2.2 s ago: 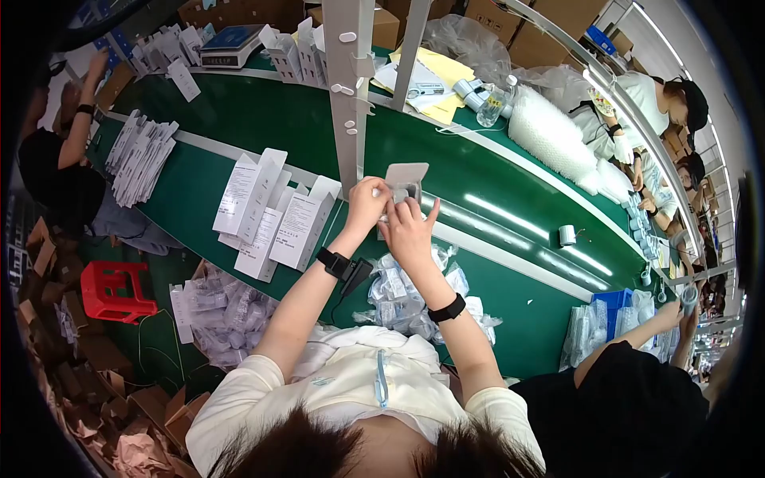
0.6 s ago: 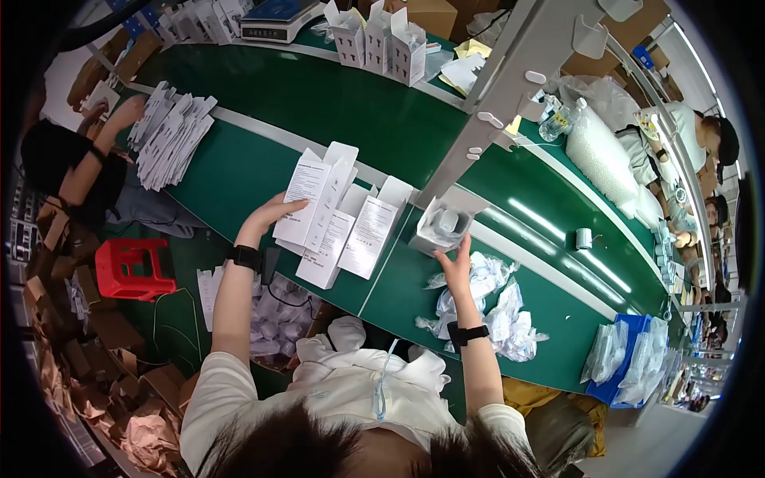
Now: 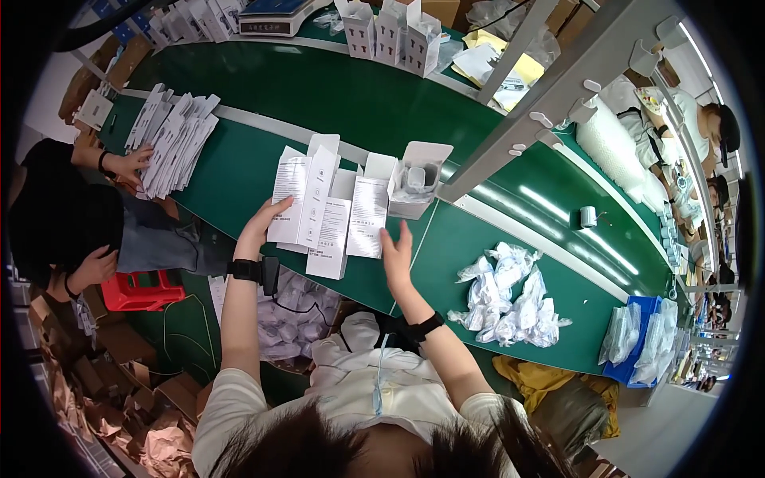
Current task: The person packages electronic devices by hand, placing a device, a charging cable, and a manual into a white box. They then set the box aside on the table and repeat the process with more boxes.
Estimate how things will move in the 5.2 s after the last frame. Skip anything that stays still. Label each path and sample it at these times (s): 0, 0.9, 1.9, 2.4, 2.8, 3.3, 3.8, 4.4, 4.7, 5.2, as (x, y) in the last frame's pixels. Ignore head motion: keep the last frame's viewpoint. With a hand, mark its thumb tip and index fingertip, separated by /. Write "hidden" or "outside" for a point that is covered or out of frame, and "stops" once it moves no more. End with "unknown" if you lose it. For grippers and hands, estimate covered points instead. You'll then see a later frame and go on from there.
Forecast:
white product box: (369, 213) (411, 306) (541, 283) (526, 273) (526, 273) (520, 263) (486, 262) (552, 247) (537, 253) (532, 242)
white product box: (301, 197) (267, 322) (495, 272) (440, 249) (441, 248) (475, 264) stops
white product box: (330, 234) (357, 346) (513, 302) (488, 281) stops
bubble-wrapped device: hidden hidden hidden (639, 335) (634, 325) (618, 325) (626, 318) (626, 266) (602, 243) (610, 249)
left hand: (292, 199)/(291, 195) (255, 363)/(246, 330) (496, 279)/(485, 263) (434, 263)/(421, 237) (434, 261)/(405, 236) (519, 286)/(521, 261) (492, 249)/(478, 210) (546, 261)/(552, 226) (540, 256)/(533, 222) (541, 259)/(522, 233)
right hand: (381, 236)/(407, 219) (402, 355)/(422, 309) (521, 302)/(527, 290) (524, 317)/(533, 292) (618, 325)/(625, 319) (621, 305)/(622, 303) (620, 311)/(629, 296) (648, 257)/(648, 246) (616, 230)/(616, 222) (591, 234)/(615, 233)

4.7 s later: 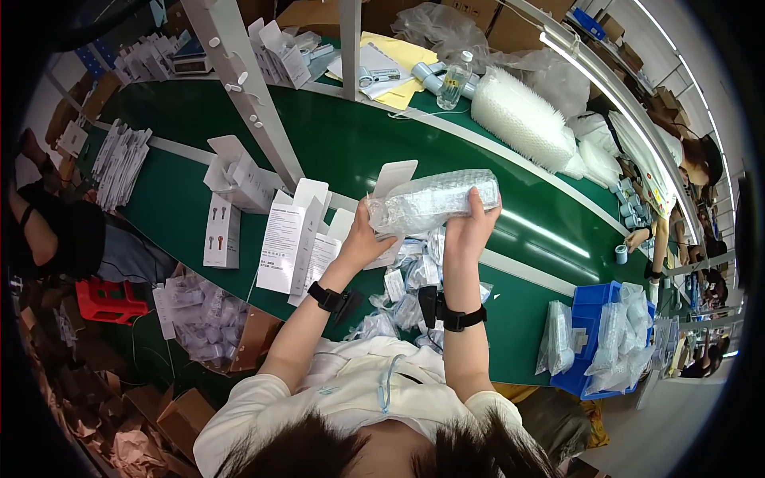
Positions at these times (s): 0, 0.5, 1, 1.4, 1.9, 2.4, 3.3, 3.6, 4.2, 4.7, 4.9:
white product box: (385, 233) (381, 222) (375, 239) (377, 241) (376, 240) (377, 244) (379, 234) (380, 238) (337, 186) (405, 196) (385, 192)
white product box: (289, 243) (289, 243) (289, 243) (289, 243) (289, 243) (289, 243) (289, 243) (292, 234) (252, 282) (290, 290) (304, 278)
bubble-wrapped device: (435, 201) (407, 196) (378, 241) (375, 249) (372, 250) (376, 243) (373, 237) (375, 236) (336, 184) (406, 189) (383, 188)
bagged charging cable: hidden hidden hidden (417, 229) (427, 246) (374, 259) hidden hidden hidden hidden hidden
left hand: (396, 238)/(374, 199) (401, 242)/(370, 214) (378, 263)/(352, 235) (373, 266)/(372, 246) (373, 265)/(371, 247) (363, 242)/(360, 239) (365, 241)/(360, 230) (291, 245)/(262, 213) (264, 300)/(227, 269) (293, 315)/(258, 272) (312, 316)/(271, 266)
right hand: (480, 187)/(492, 182) (427, 194)/(462, 187) (424, 238)/(431, 216) (419, 233)/(420, 216) (441, 239)/(444, 229) (404, 266)/(394, 255) (381, 274)/(370, 255) (384, 258)/(405, 223) (332, 214)/(359, 181) (387, 212)/(423, 190) (372, 214)/(407, 185)

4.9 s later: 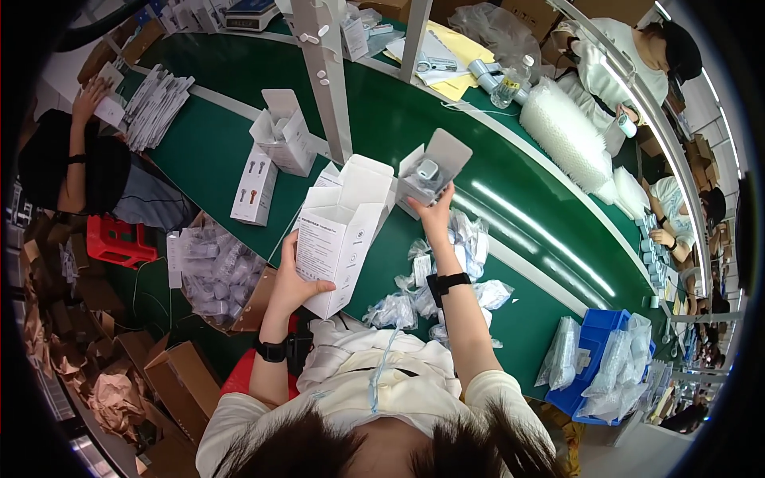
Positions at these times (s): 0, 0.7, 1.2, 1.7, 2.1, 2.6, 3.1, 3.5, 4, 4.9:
white product box: (336, 247) (450, 266) (420, 231) (410, 235) (399, 243) (402, 231) (396, 244) (395, 242) (392, 249) (335, 161)
white product box: (380, 215) (380, 215) (380, 215) (380, 215) (380, 215) (380, 215) (380, 215) (380, 215) (345, 243) (319, 278)
white product box: (327, 182) (327, 182) (327, 182) (327, 182) (327, 182) (327, 182) (327, 182) (327, 182) (326, 198) (287, 257)
bubble-wrapped device: (562, 353) (562, 353) (565, 343) (514, 246) (453, 242) (414, 245) (400, 253) (396, 242) (392, 248) (337, 155)
bagged charging cable: hidden hidden hidden hidden hidden hidden (475, 232) (394, 249) (388, 260) hidden
left hand: (338, 286)/(303, 230) (421, 309)/(430, 256) (399, 262)/(403, 219) (411, 258)/(394, 224) (401, 267)/(378, 236) (407, 260)/(383, 226) (389, 263)/(385, 245) (381, 240)/(375, 236) (348, 209)/(331, 177) (311, 271)/(285, 240)
right hand: (410, 196)/(447, 175) (480, 283)/(500, 254) (564, 336)/(576, 330) (509, 248)/(536, 231) (442, 239)/(462, 222) (406, 251)/(410, 226) (479, 241)/(486, 224) (398, 270)/(408, 260) (391, 272)/(423, 226) (339, 202)/(365, 164)

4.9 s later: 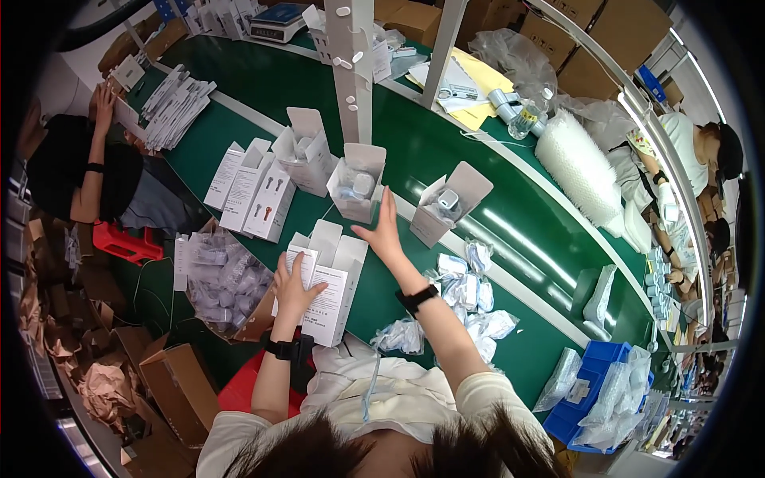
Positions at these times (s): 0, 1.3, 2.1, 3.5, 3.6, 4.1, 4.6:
white product box: (331, 299) (354, 304) (438, 295) (439, 270) (441, 274) (403, 282) (404, 279)
white product box: (299, 275) (314, 276) (323, 278) stops
bubble-wrapped device: (599, 299) (599, 299) (599, 299) (516, 283) (524, 292) (420, 296) (412, 291)
bagged charging cable: (478, 256) (478, 256) (478, 256) hidden hidden (472, 248) (464, 273)
left hand: (322, 290)/(298, 258) (363, 311)/(362, 277) (406, 316)/(418, 264) (440, 297)/(428, 269) (439, 298)/(426, 272) (391, 305)/(377, 274) (393, 282)/(396, 265)
right hand: (355, 225)/(384, 189) (380, 300)/(401, 270) (526, 258)/(529, 244) (498, 263)/(534, 267) (478, 267)/(516, 265) (478, 250)/(487, 238) (456, 279)/(479, 266)

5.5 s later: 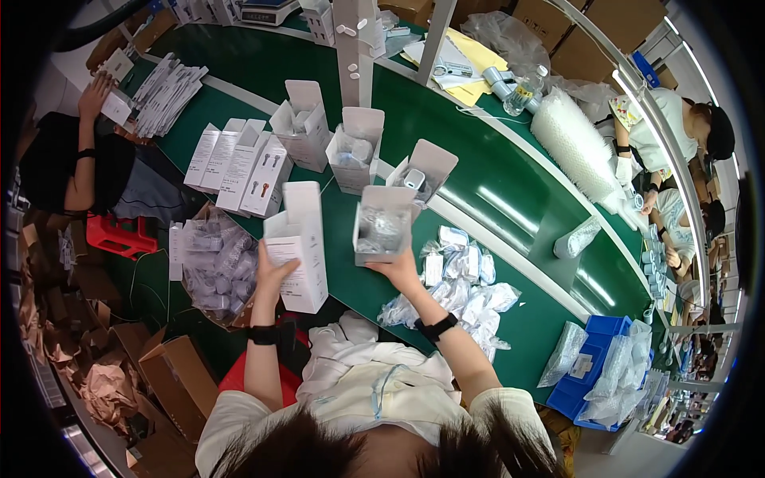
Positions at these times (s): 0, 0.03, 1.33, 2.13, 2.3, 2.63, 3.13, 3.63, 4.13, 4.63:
white product box: (382, 228) (374, 222) (312, 182) stops
white product box: (298, 257) (289, 254) (431, 250) (405, 238) (409, 238) (397, 251) (398, 250) (400, 248) (373, 219) (366, 217)
bubble-wrapped device: (381, 227) (373, 221) (308, 178) stops
bubble-wrapped device: (577, 238) (577, 238) (544, 214) (467, 215) (424, 250) (405, 261) (405, 250) (391, 234) (378, 219) (368, 213)
bagged charging cable: (453, 237) (453, 237) (453, 237) (449, 236) (448, 235) (447, 235) (422, 254) (390, 261) (372, 233) hidden
left hand: (298, 260)/(278, 235) (284, 263)/(264, 239) (423, 276)/(430, 236) (423, 257)/(392, 222) (411, 266)/(384, 228) (398, 277)/(385, 235) (385, 253)/(382, 244) (383, 245)/(379, 237) (359, 218)/(355, 213) (419, 305)/(428, 273)
right hand: (369, 265)/(395, 224) (358, 259)/(385, 217) (544, 212)/(561, 215) (438, 236)/(473, 219) (426, 250)/(441, 223) (449, 239)/(453, 222) (441, 254)/(457, 241) (393, 264)/(400, 262) (413, 284)/(420, 259) (422, 313)/(427, 293)

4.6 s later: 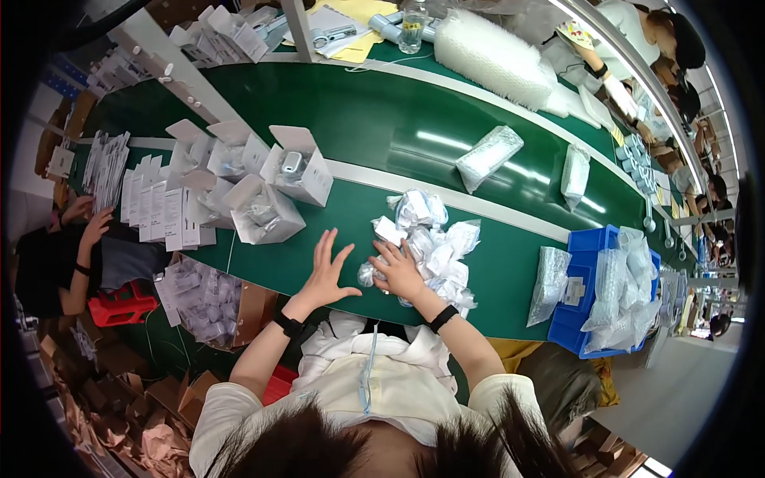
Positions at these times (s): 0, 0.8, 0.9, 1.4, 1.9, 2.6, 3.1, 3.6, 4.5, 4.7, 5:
white product box: (197, 223) (197, 223) (197, 223) (197, 223) (197, 223) (192, 212) (132, 242) (372, 245) (344, 240) (407, 243) (415, 245)
bunch of three white boxes: (159, 209) (159, 209) (159, 209) (159, 209) (159, 209) (160, 214) (97, 242) (282, 277) (296, 266) stops
bubble-wrapped device: (489, 158) (489, 158) (489, 158) (489, 158) (489, 158) (489, 158) (489, 158) (489, 158) (489, 158) (489, 158) (313, 112)
pile of bagged cables: (424, 251) (490, 271) (497, 269) (494, 276) (494, 276) (494, 276) (494, 276) (494, 276) (494, 276) (494, 276) hidden
left hand: (355, 277)/(350, 245) (480, 243)/(482, 227) (490, 247)/(491, 230) (355, 301)/(352, 280) (147, 245)/(135, 238) (162, 234)/(155, 232) (122, 297)/(108, 290) (290, 295)/(272, 288) (410, 289)/(399, 240) (414, 296)/(393, 245) (419, 299)/(397, 246)
right hand: (374, 282)/(372, 261) (493, 294)/(509, 280) (501, 292)/(516, 280) (424, 289)/(415, 273) (229, 259)/(240, 239) (211, 232)/(225, 215) (181, 287)/(180, 242) (382, 263)/(389, 216) (432, 220)/(410, 171) (370, 112)/(346, 89) (333, 132)/(324, 114)

